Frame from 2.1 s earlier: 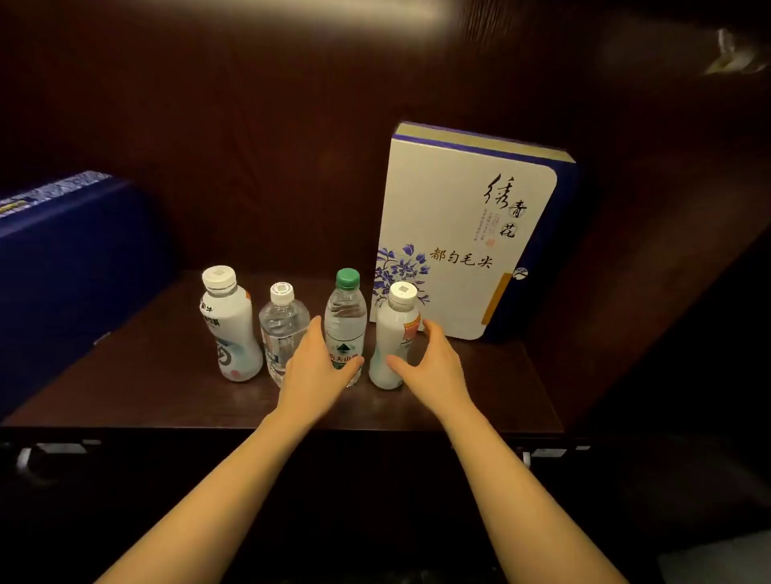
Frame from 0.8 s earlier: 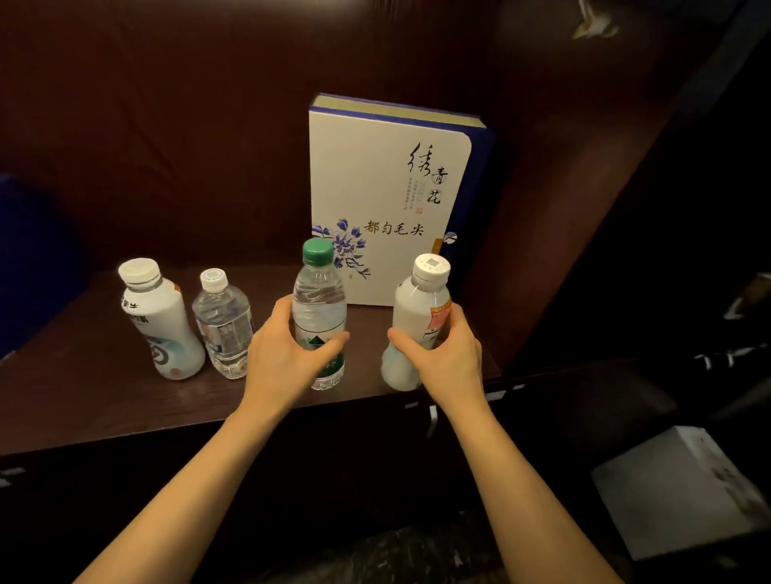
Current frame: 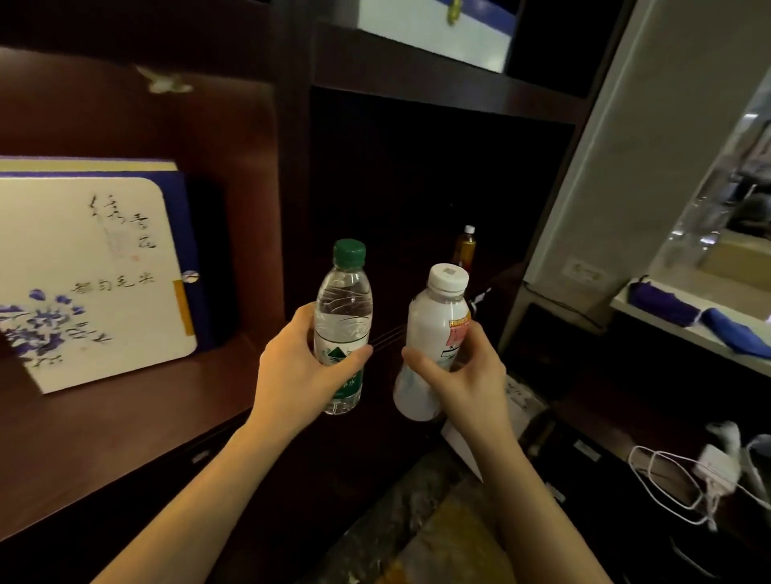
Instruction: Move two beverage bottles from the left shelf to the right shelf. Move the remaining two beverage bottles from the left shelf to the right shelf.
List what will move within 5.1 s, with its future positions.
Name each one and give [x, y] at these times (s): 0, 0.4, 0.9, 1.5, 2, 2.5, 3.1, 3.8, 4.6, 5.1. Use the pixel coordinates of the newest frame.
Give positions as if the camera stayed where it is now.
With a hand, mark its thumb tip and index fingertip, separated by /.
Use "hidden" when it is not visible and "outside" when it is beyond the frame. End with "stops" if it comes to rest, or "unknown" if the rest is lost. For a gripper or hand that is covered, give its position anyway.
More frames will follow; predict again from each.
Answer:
green-capped water bottle: [343, 328] [463, 302] [470, 265] [442, 241] [425, 243] [410, 258] [405, 265] stops
white drink bottle: [434, 342] [545, 318] [534, 280] [492, 248] [461, 242] [438, 252] [434, 258] stops
left hand: [370, 352]/[337, 304] [487, 320]/[452, 284] [490, 279]/[461, 251] [459, 249]/[434, 231] [440, 248]/[417, 235] [425, 261]/[402, 252] [420, 268]/[398, 258] [427, 262]/[390, 257] [343, 329]/[327, 331] [232, 488]/[190, 497]
right hand: [407, 351]/[436, 320] [523, 326]/[546, 302] [519, 285]/[536, 267] [480, 250]/[492, 238] [453, 248]/[458, 234] [433, 258]/[433, 244] [431, 264]/[428, 251] [453, 243]/[454, 231] [385, 284]/[372, 276] [286, 398]/[257, 380]

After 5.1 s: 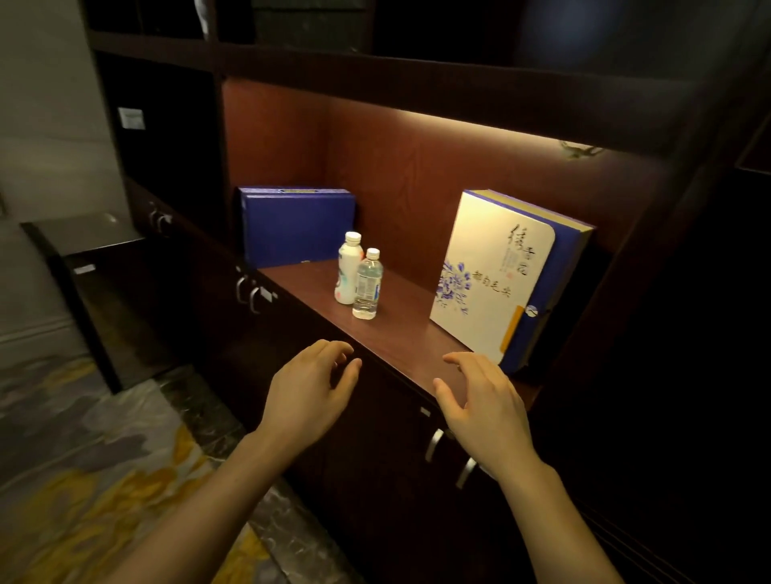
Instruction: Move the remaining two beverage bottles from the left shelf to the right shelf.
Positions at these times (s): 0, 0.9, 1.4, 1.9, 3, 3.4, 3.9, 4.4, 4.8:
white drink bottle: [348, 269] [348, 269] [348, 269] [349, 264] [409, 296] [469, 367] [566, 420] [656, 424] [669, 428]
white-capped clear water bottle: [367, 285] [367, 285] [367, 285] [372, 283] [459, 332] [545, 426] [680, 519] [767, 510] [764, 509]
left hand: [359, 361]/[354, 348] [330, 288]/[329, 286] [347, 273]/[329, 259] [359, 269]/[351, 255] [418, 304]/[422, 284] [482, 383]/[487, 353] [590, 445]/[587, 397] [684, 447]/[674, 405] [697, 451]/[684, 405]
right hand: [437, 381]/[442, 358] [378, 294]/[383, 290] [351, 284]/[382, 272] [357, 281]/[379, 267] [434, 316]/[467, 310] [511, 403]/[557, 395] [638, 483]/[698, 480] [728, 478]/outside [731, 483]/outside

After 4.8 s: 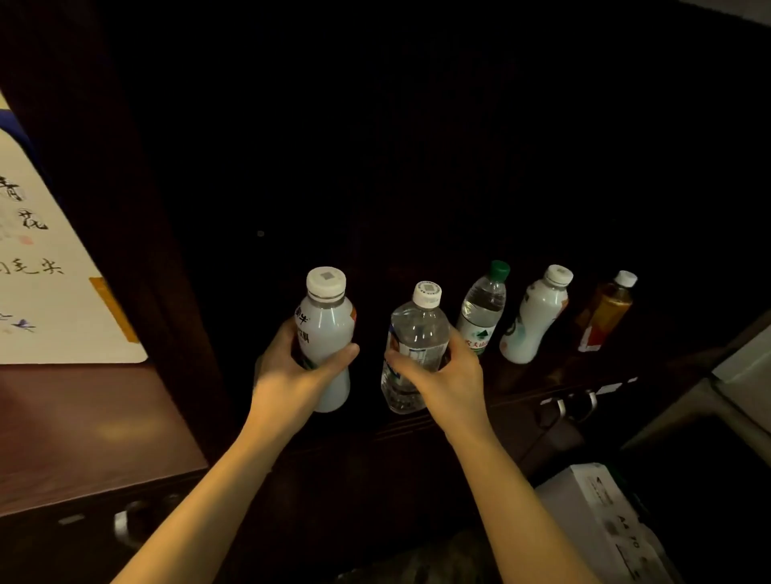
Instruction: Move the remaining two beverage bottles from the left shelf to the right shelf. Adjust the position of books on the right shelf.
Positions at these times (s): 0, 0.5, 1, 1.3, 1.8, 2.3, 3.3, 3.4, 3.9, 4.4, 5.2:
white-capped clear water bottle: [417, 348] [408, 326] [407, 330] [408, 331] [407, 330] [403, 338] stops
white and blue book-shaped tea box: [51, 259] [51, 259] [51, 259] [51, 259] [51, 259] [51, 259] [51, 259] [51, 259] [51, 259] [51, 259] [44, 234]
left hand: [355, 351]/[323, 308] [359, 331]/[317, 305] [363, 331]/[322, 307] [361, 334]/[322, 310] [366, 344]/[314, 309] [356, 360]/[306, 326] outside outside outside outside outside
right hand: [390, 355]/[415, 317] [390, 335]/[409, 301] [392, 340]/[406, 305] [392, 342]/[410, 303] [397, 351]/[417, 302] [442, 335]/[448, 305] [57, 575]/[56, 583] outside [1, 422]/[21, 397] [75, 281]/[133, 266] [114, 265]/[132, 278]

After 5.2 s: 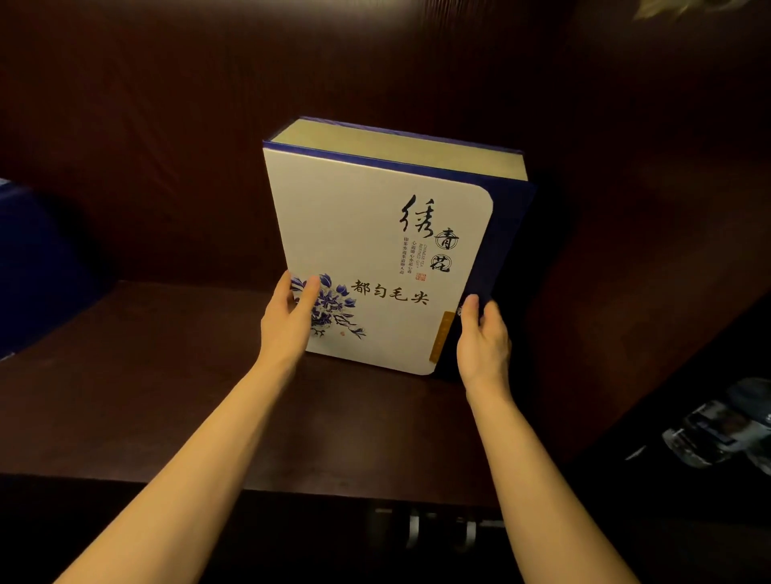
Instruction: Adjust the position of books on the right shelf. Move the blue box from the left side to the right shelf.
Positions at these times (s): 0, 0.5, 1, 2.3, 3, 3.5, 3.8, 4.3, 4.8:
white and blue book-shaped tea box: [392, 253] [388, 280] [391, 303] [398, 306] [398, 306] [398, 306] hidden hidden hidden
blue gift box: [42, 267] [42, 267] [42, 267] [42, 267] [42, 267] [42, 267] [42, 267] [3, 330] [2, 332]
left hand: [316, 278]/[303, 269] [293, 311]/[305, 308] [278, 351]/[284, 334] [86, 555]/[95, 498] outside outside outside outside outside
right hand: [472, 297]/[464, 306] [482, 320]/[468, 331] [492, 350]/[478, 374] [328, 496]/[333, 467] outside outside outside outside outside

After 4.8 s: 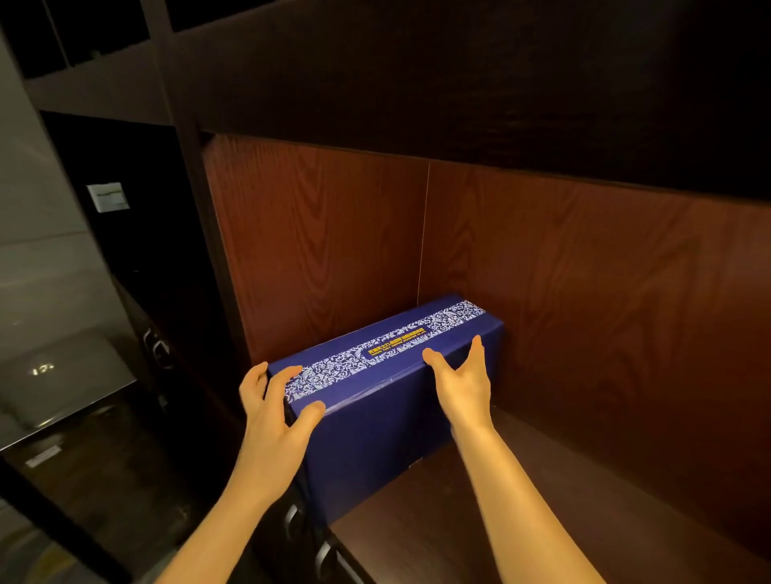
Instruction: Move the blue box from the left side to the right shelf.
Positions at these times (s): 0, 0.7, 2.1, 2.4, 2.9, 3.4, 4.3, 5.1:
blue gift box: [383, 403] [415, 429] [453, 445] [461, 439] [456, 438] [450, 438] [451, 443] [432, 439]
left hand: [321, 403]/[306, 369] [377, 517]/[369, 459] [409, 315]/[395, 302] [396, 327]/[375, 314] [377, 345]/[347, 325] [372, 351]/[336, 332] [365, 370]/[338, 335] [246, 575]/[252, 493]
right hand: [427, 346]/[479, 334] [454, 349]/[464, 326] [509, 489]/[517, 451] [591, 463]/[586, 442] [597, 419]/[589, 414] [596, 415]/[583, 411] [589, 414]/[594, 399] outside/[431, 558]

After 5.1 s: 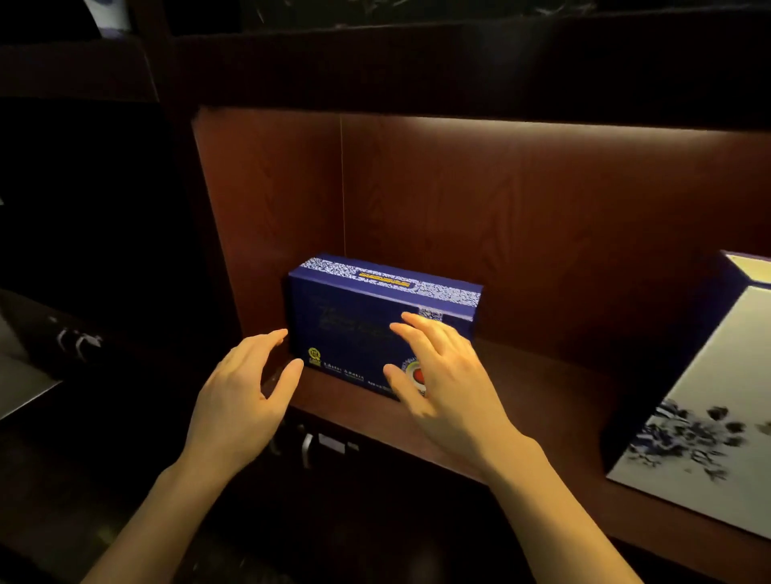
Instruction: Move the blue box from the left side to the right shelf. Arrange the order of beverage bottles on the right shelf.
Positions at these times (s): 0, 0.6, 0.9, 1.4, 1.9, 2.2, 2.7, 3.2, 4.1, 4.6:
left hand: [294, 364]/[284, 330] [469, 471]/[458, 426] [737, 563]/[702, 500] outside outside outside outside outside outside outside
right hand: [389, 366]/[395, 325] [634, 553]/[628, 472] outside unknown

